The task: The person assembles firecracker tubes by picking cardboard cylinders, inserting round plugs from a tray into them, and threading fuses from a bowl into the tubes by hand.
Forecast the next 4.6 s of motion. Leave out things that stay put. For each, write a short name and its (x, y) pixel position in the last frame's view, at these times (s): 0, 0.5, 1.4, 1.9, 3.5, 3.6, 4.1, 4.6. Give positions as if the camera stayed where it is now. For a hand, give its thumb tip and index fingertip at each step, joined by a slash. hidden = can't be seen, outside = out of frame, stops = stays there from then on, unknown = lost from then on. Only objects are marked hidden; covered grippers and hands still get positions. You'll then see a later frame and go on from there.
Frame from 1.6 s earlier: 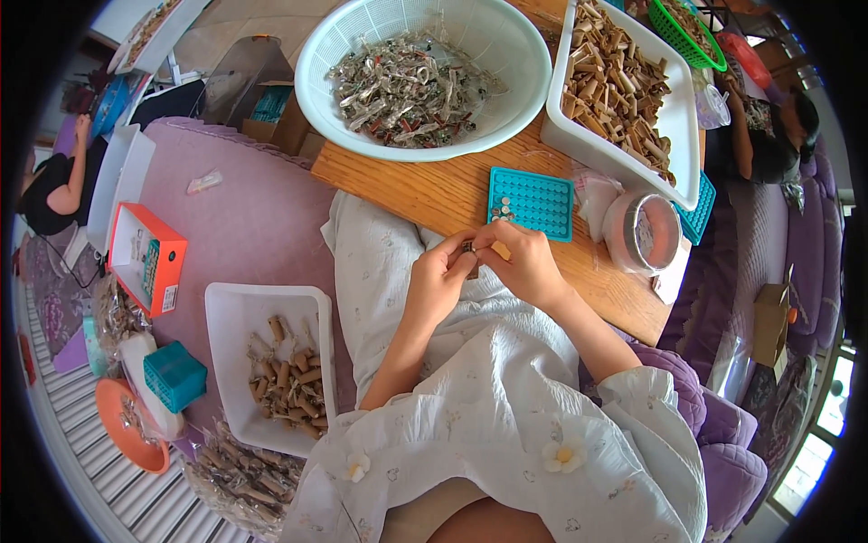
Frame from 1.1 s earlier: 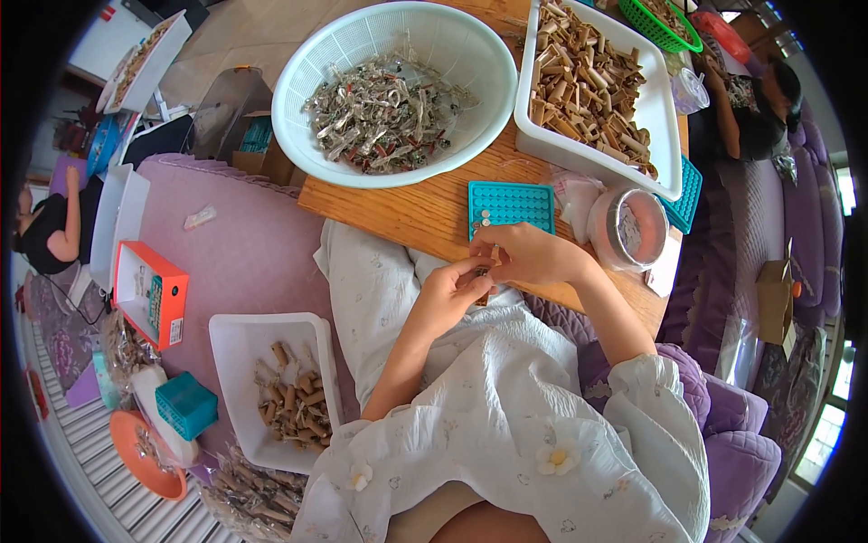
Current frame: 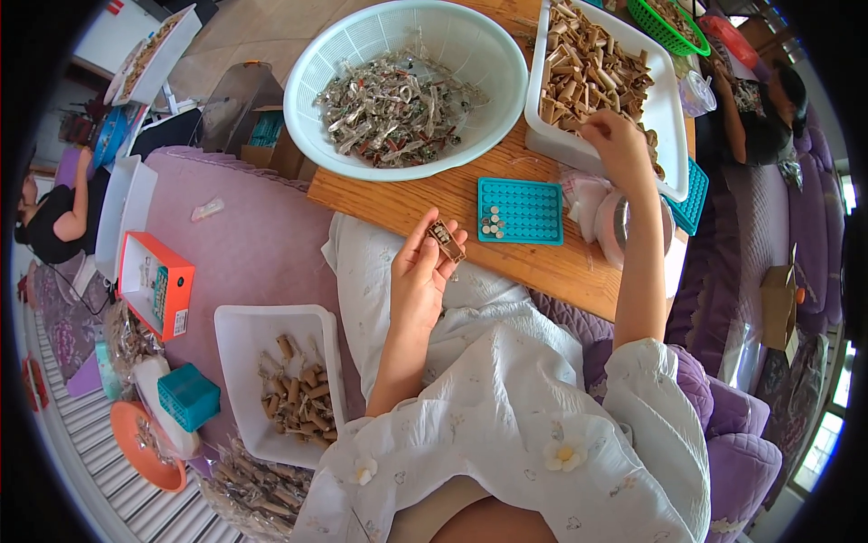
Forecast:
brown tube shell with wired insert: (446, 242) (440, 251) (435, 258) (432, 272) (407, 261) (406, 258) (407, 255) (399, 255)
brown half-tube cover: (591, 130) (496, 216) (449, 254) (440, 268) (408, 261) (407, 258) stops
left hand: (431, 237)/(435, 213) (438, 258)/(428, 222) (451, 276)/(431, 238) (448, 276)/(436, 242) (398, 241)/(413, 256) (398, 240)/(413, 255) (396, 241)/(416, 250) (389, 247)/(402, 245)
right hand: (588, 128)/(590, 123) (509, 217)/(501, 207) (465, 265)/(458, 248) (440, 286)/(445, 262) (636, 218)/(637, 220) (640, 215)/(636, 217) (641, 221)/(642, 209) (645, 227)/(647, 222)

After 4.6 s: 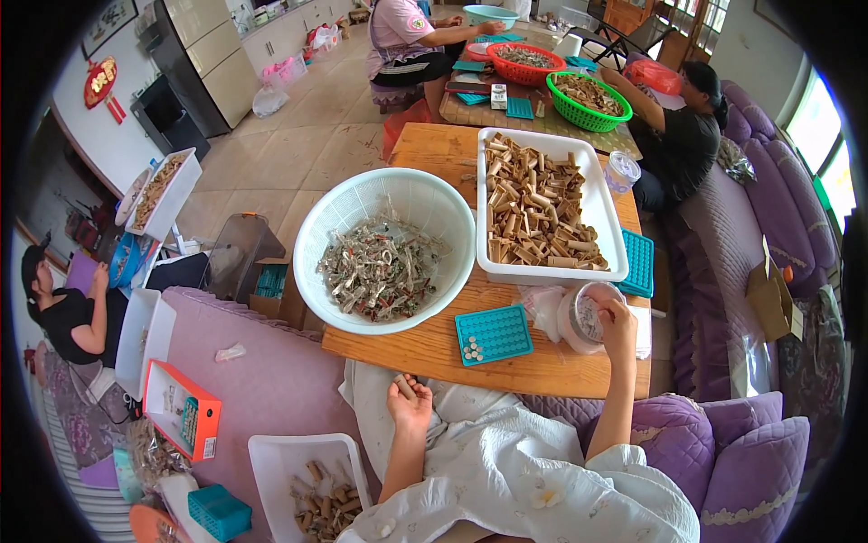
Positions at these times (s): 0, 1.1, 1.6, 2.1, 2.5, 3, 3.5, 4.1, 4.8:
brown tube shell with wired insert: (404, 387) (472, 347) (470, 349) (464, 339) (462, 338) (466, 341) (462, 339) (468, 337) (476, 375)
brown half-tube cover: (407, 387) (476, 347) (474, 349) (467, 338) (464, 338) (468, 341) (464, 339) (470, 337) (479, 374)
left hand: (395, 381)/(405, 379) (450, 338)/(476, 318) (451, 335)/(479, 322) (447, 327)/(470, 326) (446, 323)/(464, 325) (450, 326)/(467, 328) (447, 325)/(464, 330) (475, 352)/(454, 344) (497, 388)/(486, 344)
right hand: (602, 311)/(602, 306) (491, 327)/(496, 326) (491, 329)/(493, 327) (478, 323)/(481, 320) (472, 319)/(475, 315) (476, 321)/(477, 317) (472, 320)/(474, 318) (518, 321)/(501, 320) (460, 378)/(455, 365)

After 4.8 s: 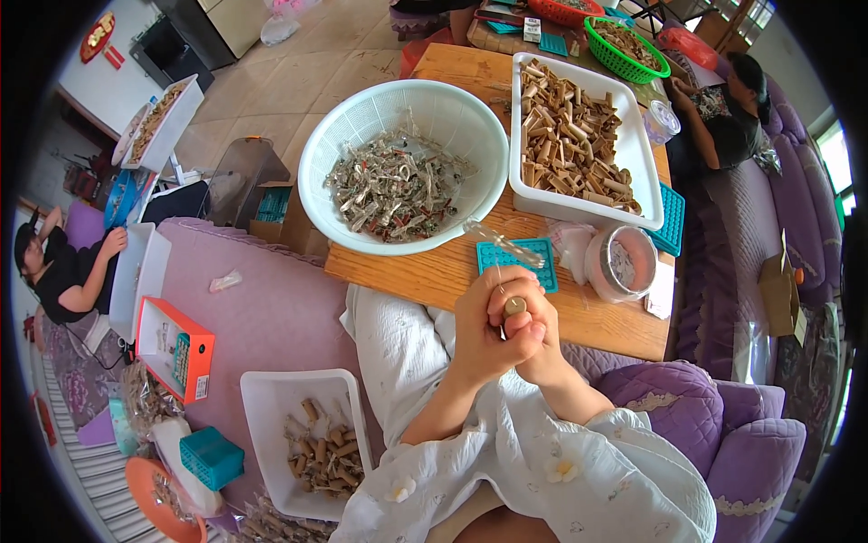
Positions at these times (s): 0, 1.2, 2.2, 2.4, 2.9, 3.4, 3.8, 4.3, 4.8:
left hand: (535, 327)/(525, 273) (322, 409)/(300, 396) (392, 382)/(374, 359) (408, 375)/(394, 351) (487, 354)/(514, 382) (497, 342)/(537, 377) (466, 344)/(519, 380) (439, 330)/(487, 369) (461, 344)/(522, 379)
right hand: (499, 310)/(492, 294) (632, 172)/(633, 167) (580, 78)/(583, 86) (574, 80)/(573, 73) (396, 456)/(395, 458) (402, 468)/(394, 466) (438, 461)/(429, 461) (450, 456)/(440, 458) (441, 462)/(435, 467)

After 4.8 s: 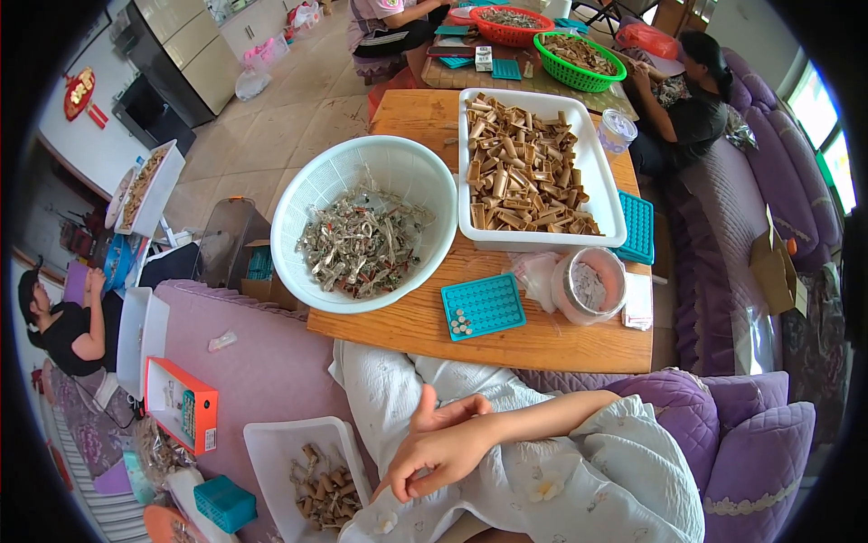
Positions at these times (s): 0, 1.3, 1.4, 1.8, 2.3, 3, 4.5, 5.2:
left hand: (429, 385)/(494, 412) (464, 398)/(497, 407) (461, 396)/(491, 402) (401, 411)/(456, 426) (400, 375)/(468, 395) (437, 371)/(490, 392) (461, 349)/(493, 366) (478, 361)/(507, 377)
right hand: (415, 493)/(411, 497) (457, 508)/(457, 477) (477, 510)/(459, 482) (495, 489)/(475, 451) (472, 497)/(454, 458) (502, 495)/(478, 460) (519, 441)/(506, 407) (499, 427)/(496, 393)

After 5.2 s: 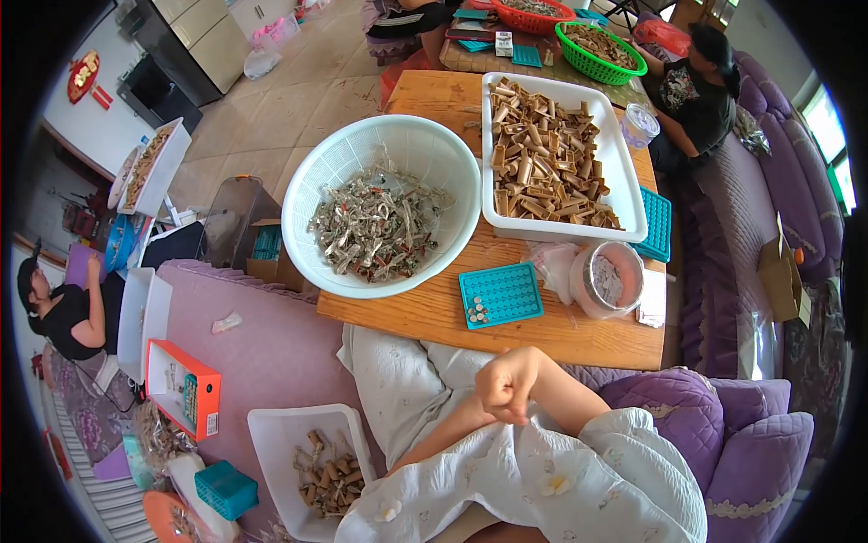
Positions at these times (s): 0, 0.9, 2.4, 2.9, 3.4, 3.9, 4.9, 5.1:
brown half-tube shell: hidden (536, 178) hidden (498, 266) (440, 283) (419, 296) (423, 319) (438, 323)
silver wire bundle with insert: hidden hidden (427, 241) (435, 286) (432, 289) (420, 297) (428, 323) (453, 325)
left hand: (491, 352)/(520, 368) (451, 337)/(457, 350) (425, 244)/(415, 225) (446, 294)/(425, 279) (432, 293)/(412, 278) (408, 296)/(419, 275) (414, 322)/(412, 301) (436, 328)/(430, 303)
right hand: (516, 421)/(513, 386) (540, 185)/(541, 179) (535, 201)/(515, 196) (497, 266)/(476, 265) (447, 293)/(447, 306) (432, 316)/(431, 298) (447, 322)/(435, 303) (462, 321)/(456, 301)

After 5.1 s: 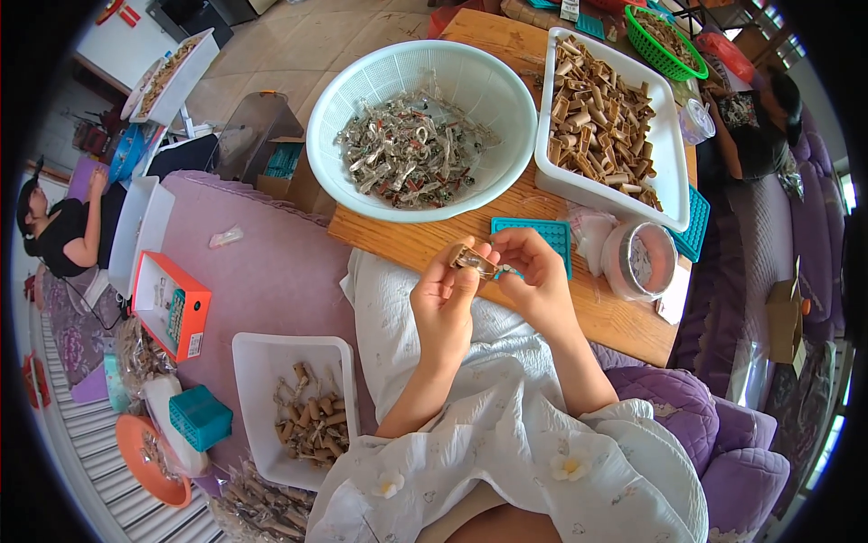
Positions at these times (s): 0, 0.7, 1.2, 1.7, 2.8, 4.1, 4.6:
brown half-tube shell: (473, 262) (465, 288) (437, 293) (453, 293) (483, 304) (485, 309) (494, 311)
silver wire bundle with insert: (488, 269) (470, 289) (442, 294) (458, 302) (482, 301) (482, 305) (494, 306)
left hand: (471, 267)/(467, 239) (474, 293)/(464, 269) (443, 297)/(440, 280) (447, 291)/(452, 276) (484, 305)/(490, 288) (483, 307)/(493, 295) (494, 312)/(503, 300)
right hand: (498, 266)/(496, 242) (474, 286)/(475, 275) (449, 294)/(451, 281) (514, 245)/(506, 230) (492, 301)/(498, 291) (504, 289)/(514, 279) (507, 306)/(520, 306)

